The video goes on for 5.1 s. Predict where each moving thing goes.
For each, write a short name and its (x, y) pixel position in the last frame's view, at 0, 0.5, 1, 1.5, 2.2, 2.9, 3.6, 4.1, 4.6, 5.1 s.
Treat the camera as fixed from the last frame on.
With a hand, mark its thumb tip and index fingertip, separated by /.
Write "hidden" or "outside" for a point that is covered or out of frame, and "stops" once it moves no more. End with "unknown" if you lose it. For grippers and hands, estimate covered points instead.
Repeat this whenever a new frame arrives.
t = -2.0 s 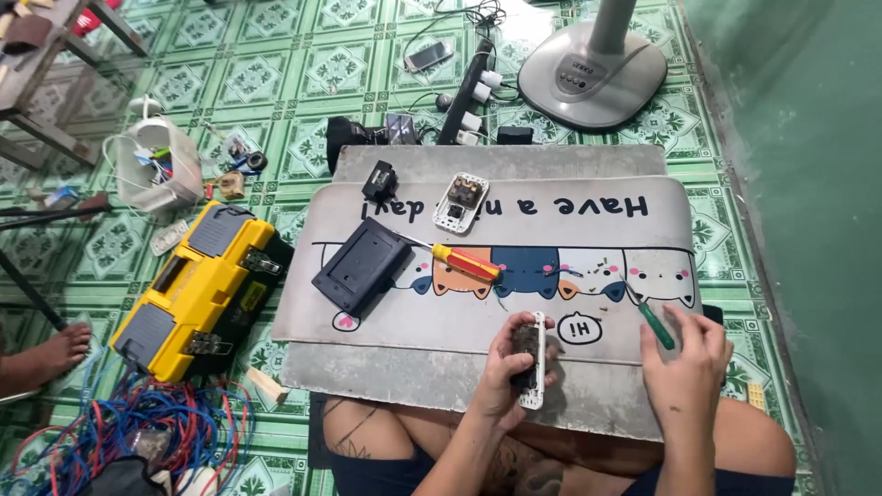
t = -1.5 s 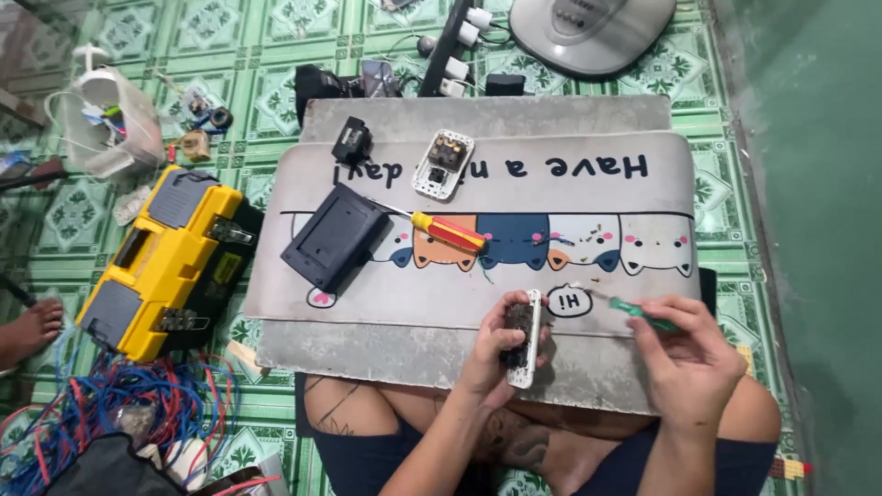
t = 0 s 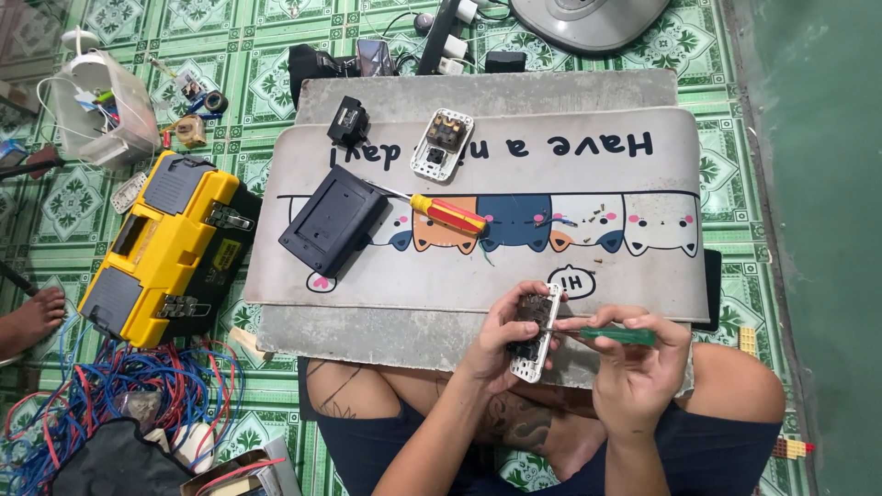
green-handled screwdriver: (604, 333) (606, 327) (607, 326) (593, 319) (590, 322) (593, 327) stops
right hand: (606, 333)/(630, 327) (610, 326)/(637, 315) (608, 325)/(635, 319) (611, 324)/(613, 286) (616, 329)/(615, 296) (623, 333)/(623, 297) (630, 335)/(627, 301) (606, 339)/(616, 315) (595, 339)/(614, 313) (617, 344)/(620, 306)

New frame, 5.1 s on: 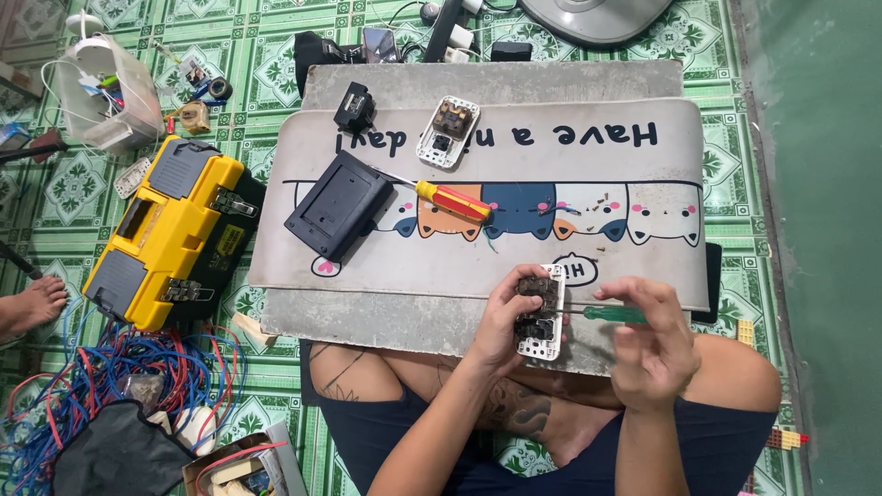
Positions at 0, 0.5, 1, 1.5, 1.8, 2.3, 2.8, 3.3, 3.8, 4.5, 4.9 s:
green-handled screwdriver: (598, 313) (597, 316) (600, 309) (599, 312) (600, 311) (601, 310) (602, 309) (616, 279) (627, 255) (650, 352) (635, 354)
left hand: (542, 300)/(544, 278) (542, 298)/(543, 278) (542, 298)/(542, 277) (544, 298)/(542, 277) (546, 301)/(548, 275) (546, 301)/(548, 275) (540, 296)/(542, 273) (534, 302)/(538, 280) (512, 303)/(529, 268) (534, 297)/(527, 260) (536, 296)/(518, 269)
right hand: (623, 327)/(627, 289) (618, 325)/(620, 289) (625, 316)/(634, 279) (616, 320)/(626, 296) (617, 317)/(615, 295) (613, 316)/(620, 287) (610, 308)/(620, 296) (672, 313)/(658, 313) (600, 249)/(605, 243) (599, 322)/(604, 312) (585, 317)/(587, 311)

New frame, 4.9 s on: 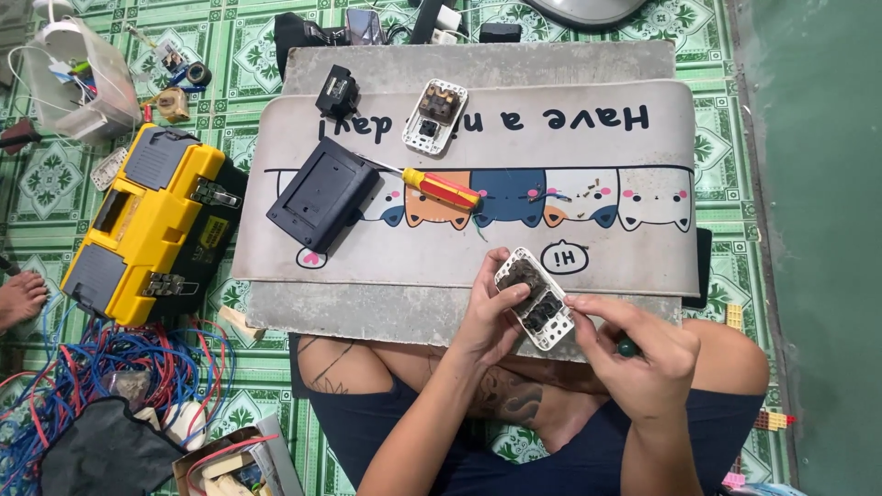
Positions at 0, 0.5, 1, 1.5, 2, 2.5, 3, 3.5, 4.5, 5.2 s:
green-handled screwdriver: (626, 346) (632, 339) (667, 330) (634, 337) (632, 329) (617, 321) (626, 316) (628, 319) (635, 327) (658, 331)
white socket and switch plate with dark modules: (533, 299) (534, 304) (534, 306) (550, 309) (555, 306) (545, 299) (547, 299) (550, 303) (557, 304) (550, 311)
left hand: (526, 287)/(508, 260) (522, 287)/(524, 250) (523, 287)/(533, 260) (540, 299)/(523, 273) (547, 299)/(524, 279) (546, 290)/(516, 272) (549, 293)/(517, 274) (553, 297)/(520, 276) (563, 304)/(525, 279) (552, 313)/(536, 280)
right hand: (576, 308)/(578, 303) (583, 306)/(587, 300) (625, 286)/(629, 286) (588, 315)/(586, 310) (586, 304)/(584, 299) (574, 299)/(568, 294) (580, 295)/(579, 294) (583, 300)/(579, 302) (600, 309)/(594, 305) (667, 337)/(680, 330)

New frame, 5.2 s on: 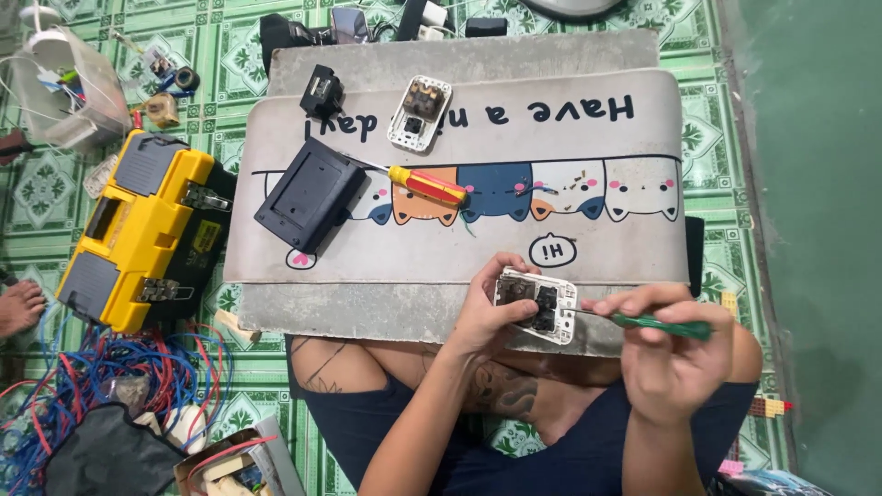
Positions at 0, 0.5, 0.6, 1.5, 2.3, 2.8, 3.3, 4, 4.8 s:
green-handled screwdriver: (639, 321) (619, 315) (618, 314) (608, 313) (605, 308) (605, 295) (596, 338) (595, 330) (594, 338)
white socket and switch plate with dark modules: (536, 304) (531, 306) (532, 307) (530, 301) (530, 299) (520, 285) (528, 301) stops
left hand: (537, 306)/(522, 273) (531, 306)/(518, 274) (532, 306)/(519, 274) (533, 303)/(514, 275) (532, 298)/(512, 275) (523, 288)/(496, 270) (537, 301)/(517, 277) stops
right hand: (648, 326)/(661, 319) (628, 321)/(639, 312) (624, 320)/(638, 311) (614, 318)/(633, 310) (623, 311)/(637, 306) (612, 300)/(633, 291) (599, 356)/(594, 324) (607, 328)/(574, 336) (590, 342)/(570, 342)

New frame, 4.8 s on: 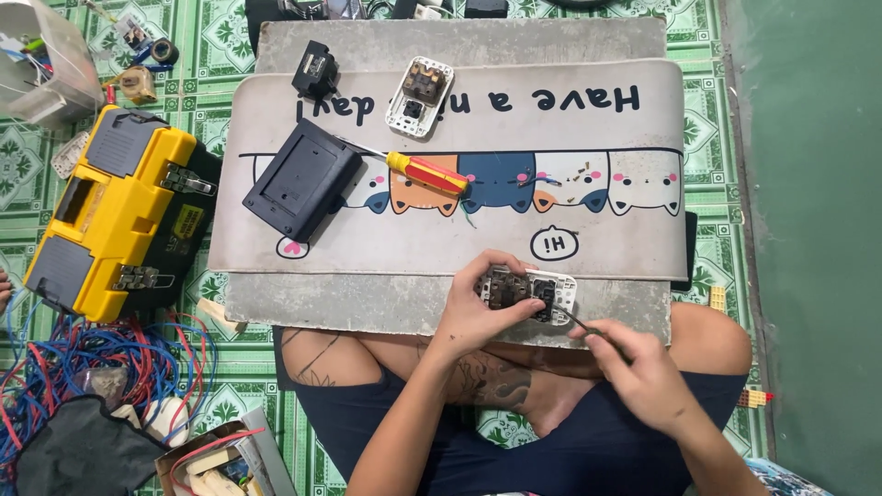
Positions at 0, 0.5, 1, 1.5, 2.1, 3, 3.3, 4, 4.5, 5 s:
green-handled screwdriver: (595, 333) (593, 313) (607, 301) (598, 320) (597, 317) (608, 228) (620, 172) (605, 289) (597, 287) (590, 298)
left hand: (539, 299)/(519, 276) (533, 286)/(513, 266) (534, 281)/(512, 262) (546, 302)/(526, 275) (547, 300)/(529, 275) (542, 288)/(525, 269) (539, 287)/(522, 268) (532, 284)/(510, 264) (535, 287)/(512, 267) (530, 281)/(508, 263)
right hand: (592, 337)/(571, 337) (594, 320)/(587, 307) (608, 302)/(615, 298) (562, 297)/(563, 299) (566, 294)/(562, 298) (595, 231)/(594, 216) (596, 173)/(588, 161) (567, 288)/(564, 281) (554, 291)/(554, 284) (548, 294)/(546, 287)

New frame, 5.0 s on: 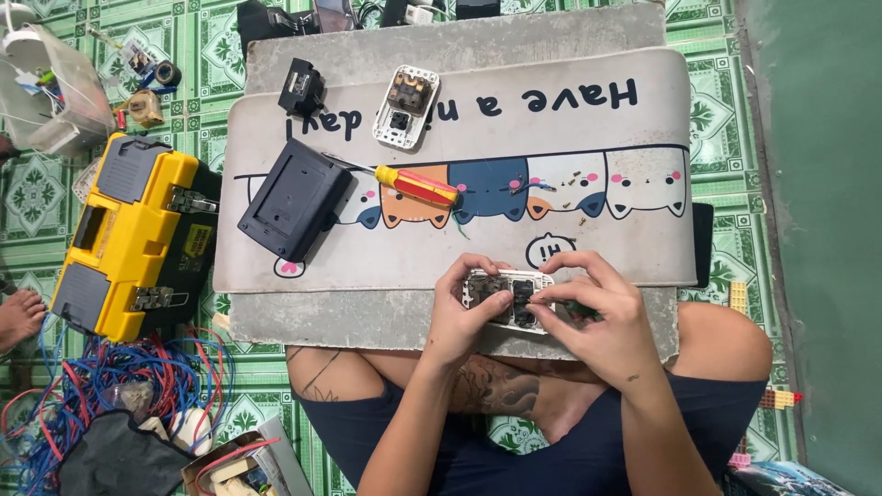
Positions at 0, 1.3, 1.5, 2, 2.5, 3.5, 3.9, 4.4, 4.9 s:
green-handled screwdriver: (580, 311) (567, 298) (563, 301) (615, 332) (663, 312) (628, 319) (625, 317) (615, 309) (606, 317)
white socket and switch plate with dark modules: (507, 299) (504, 288) (503, 288) (529, 310) (531, 317) (538, 319) stops
left hand: (519, 294)/(497, 275) (515, 286)/(488, 274) (511, 284)/(485, 273) (521, 300)/(513, 282) (523, 310)/(519, 282) (542, 313)/(529, 285) (544, 312)/(529, 283) (544, 306)/(529, 281) (533, 304)/(522, 282)
right hand: (538, 307)/(534, 301) (537, 290)/(531, 286) (533, 288)/(529, 287) (593, 326)/(583, 270) (649, 314)/(667, 310) (639, 325)/(613, 314) (637, 321)/(612, 316) (612, 315)/(629, 254) (643, 330)/(653, 303)

